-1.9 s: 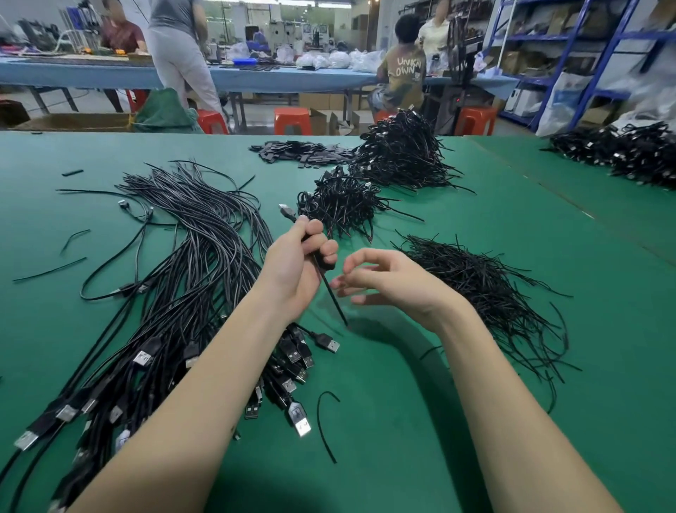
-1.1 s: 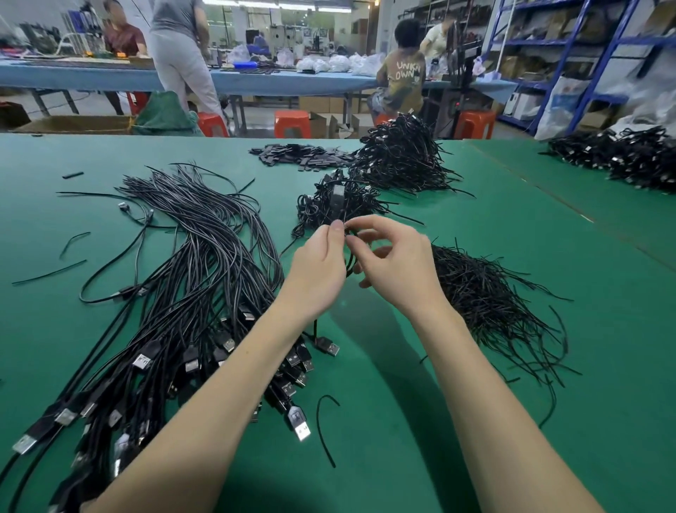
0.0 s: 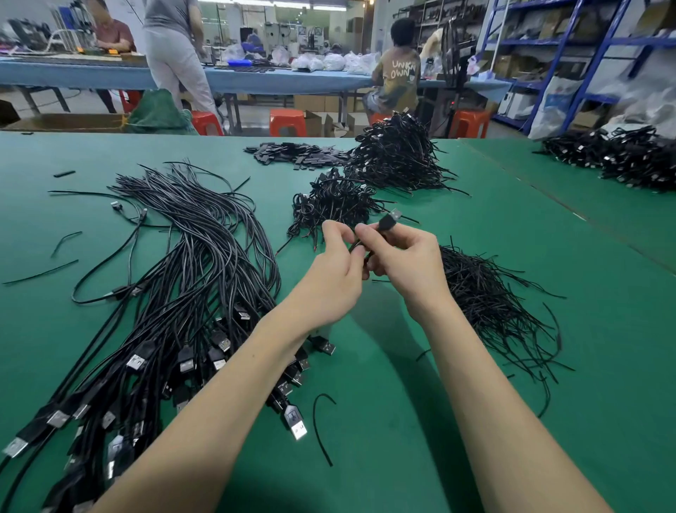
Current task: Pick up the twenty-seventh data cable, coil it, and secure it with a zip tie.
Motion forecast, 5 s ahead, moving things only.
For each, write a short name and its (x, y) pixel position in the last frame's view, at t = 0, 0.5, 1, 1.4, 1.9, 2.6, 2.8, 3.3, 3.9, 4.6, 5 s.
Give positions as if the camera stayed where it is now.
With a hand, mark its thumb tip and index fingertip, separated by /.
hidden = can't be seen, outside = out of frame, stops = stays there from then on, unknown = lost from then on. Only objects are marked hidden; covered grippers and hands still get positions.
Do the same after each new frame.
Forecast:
black USB data cable: (360, 248) (338, 252) (337, 252) (338, 254) (343, 254) (321, 243) (322, 241) (365, 286) (346, 259) (343, 264) (360, 241)
short black tie: hidden (387, 281) (364, 241) (337, 253) (341, 253) (327, 256) (328, 256) (361, 272) (356, 250) (353, 244) (363, 249)
left hand: (358, 244)/(353, 242) (328, 249)/(329, 255) (326, 250)/(326, 255) (328, 247)/(325, 254) (334, 244)/(330, 258) (309, 229)/(311, 243) (308, 228)/(310, 242) (361, 274)/(348, 281) (354, 257)/(351, 253) (348, 243)/(344, 249) (360, 249)/(347, 235)
right hand: (361, 230)/(360, 237) (389, 280)/(386, 273) (363, 241)/(362, 247) (348, 256)/(333, 251) (348, 257)/(347, 242) (328, 261)/(332, 256) (326, 268)/(328, 259) (368, 290)/(365, 257) (361, 256)/(372, 241) (356, 246)/(358, 250) (360, 253)/(361, 257)

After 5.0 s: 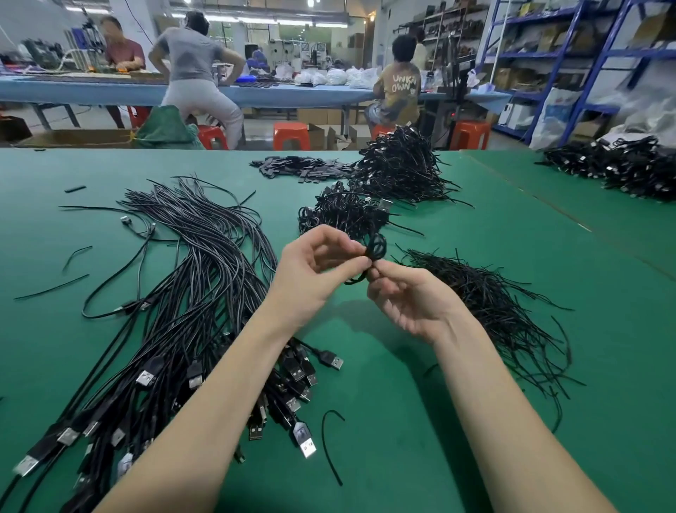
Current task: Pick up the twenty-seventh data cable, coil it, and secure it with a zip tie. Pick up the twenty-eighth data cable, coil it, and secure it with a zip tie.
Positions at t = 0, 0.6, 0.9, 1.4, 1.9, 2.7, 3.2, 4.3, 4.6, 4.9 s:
black USB data cable: (368, 256) (347, 260) (354, 254) (341, 261) (333, 262) (331, 264) (322, 261) hidden hidden hidden
black USB data cable: (324, 358) (324, 358) (324, 358) (324, 358) (324, 358) (324, 358) (324, 358) (324, 358) (317, 350) (344, 287)
short black tie: (371, 263) (355, 252) (364, 249) (350, 250) (345, 253) (342, 256) (322, 251) hidden hidden hidden
left hand: (368, 264)/(355, 250) (353, 249)/(346, 247) (357, 249)/(347, 243) (345, 249)/(336, 248) (338, 248)/(332, 247) (336, 250)/(325, 249) (320, 245)/(311, 251) (340, 274)/(341, 285) (338, 266)/(342, 287) (362, 279)/(347, 309)
right hand: (368, 268)/(369, 271) (360, 253)/(362, 254) (361, 256)/(363, 259) (359, 250)/(360, 258) (352, 258)/(355, 256) (349, 259)/(350, 262) (358, 275)/(353, 286) (337, 301)/(338, 309) (324, 356)/(329, 351) (367, 270)/(365, 278)

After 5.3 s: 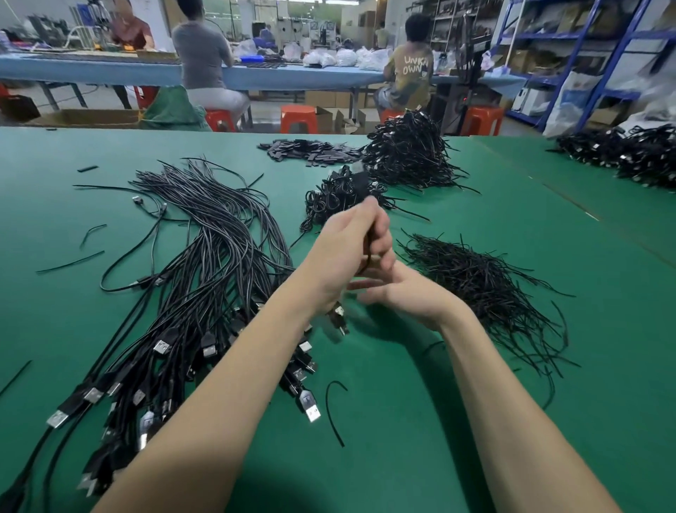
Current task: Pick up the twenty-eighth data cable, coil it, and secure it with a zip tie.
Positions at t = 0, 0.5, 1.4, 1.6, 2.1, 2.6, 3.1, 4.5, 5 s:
black USB data cable: (364, 259) (325, 260) (405, 274) (389, 262) (345, 244) (373, 273) (336, 239) (348, 249) (353, 239)
left hand: (374, 199)/(378, 235) (298, 184)/(297, 195) (362, 224)/(384, 252) (341, 212)/(370, 219) (289, 180)/(325, 170) (369, 251)/(381, 282) (319, 200)/(351, 202) (328, 211)/(335, 230) (343, 227)/(345, 240)
right hand: (360, 299)/(349, 286) (320, 283)/(328, 306) (376, 218)/(380, 209) (365, 225)/(369, 215) (355, 295)/(351, 311) (377, 258)/(377, 240) (337, 281)/(350, 275) (360, 230)/(351, 240) (360, 239)/(363, 235)

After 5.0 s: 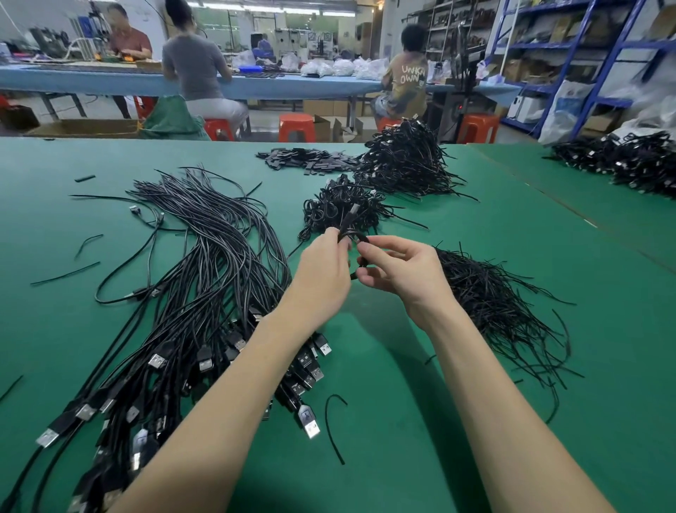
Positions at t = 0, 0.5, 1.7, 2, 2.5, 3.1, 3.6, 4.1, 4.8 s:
black USB data cable: (352, 249) (330, 249) (368, 265) (366, 265) (360, 262) (357, 264) (351, 258) (356, 252) (384, 291)
short black tie: hidden hidden hidden hidden (409, 279) (356, 263) (351, 266) (365, 266) (385, 275)
left hand: (342, 237)/(344, 249) (322, 237)/(325, 253) (365, 262)/(365, 260) (355, 261)/(355, 265) (346, 262)/(346, 268) (350, 260)/(349, 267) (340, 249)/(336, 260) (350, 245)/(347, 256) (381, 289)/(373, 294)
right hand: (359, 248)/(362, 244) (333, 259)/(336, 253) (364, 250)/(373, 263) (394, 244)/(393, 254) (418, 276)/(412, 277) (366, 263)/(347, 260) (361, 264)/(363, 239) (369, 273)/(365, 277) (381, 264)/(414, 252)

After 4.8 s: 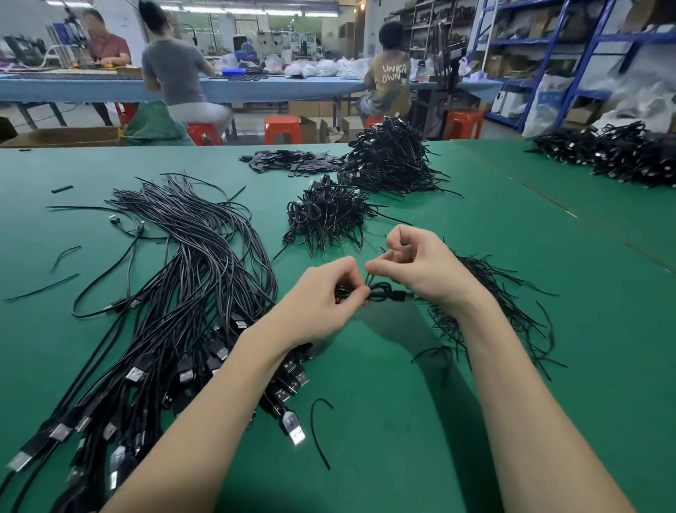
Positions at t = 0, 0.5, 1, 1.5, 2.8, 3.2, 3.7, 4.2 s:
black USB data cable: (369, 292) (339, 271) (338, 263) (340, 270) (327, 251) (320, 256) stops
short black tie: (369, 276) (348, 261) (343, 257) (349, 261) (337, 243) (329, 245) stops
left hand: (365, 290)/(358, 296) (343, 258)/(336, 268) (344, 262)/(344, 252) (352, 268)/(349, 260) (337, 243)/(329, 229) (327, 239)/(323, 237) stops
right hand: (365, 265)/(397, 251) (350, 253)/(382, 250) (345, 253)/(351, 255) (351, 257)/(356, 263) (334, 250)/(339, 253) (331, 256)/(334, 245) (327, 260)/(325, 261) (327, 251)/(332, 257)

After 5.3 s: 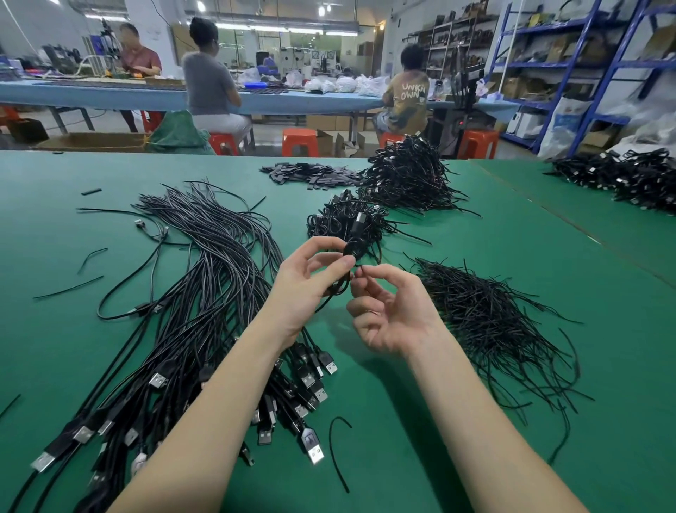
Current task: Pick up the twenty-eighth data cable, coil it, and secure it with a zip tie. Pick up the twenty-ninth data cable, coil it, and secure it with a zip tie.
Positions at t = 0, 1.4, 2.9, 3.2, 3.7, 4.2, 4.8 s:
black USB data cable: (344, 268) (332, 231) hidden hidden hidden hidden hidden
black USB data cable: (324, 359) (324, 359) (371, 285) (363, 298) (419, 309) (336, 277) (380, 291)
left hand: (352, 257)/(348, 245) (339, 239)/(335, 242) (385, 236)/(389, 271) (296, 214)/(302, 231) (375, 261)/(388, 298) (330, 217)/(370, 228) (371, 274)/(374, 317)
right hand: (357, 274)/(358, 277) (349, 292)/(347, 309) (390, 262)/(344, 297) (376, 272)/(351, 310) (395, 249)/(402, 249) (339, 308)/(348, 318) (375, 265)/(373, 267)

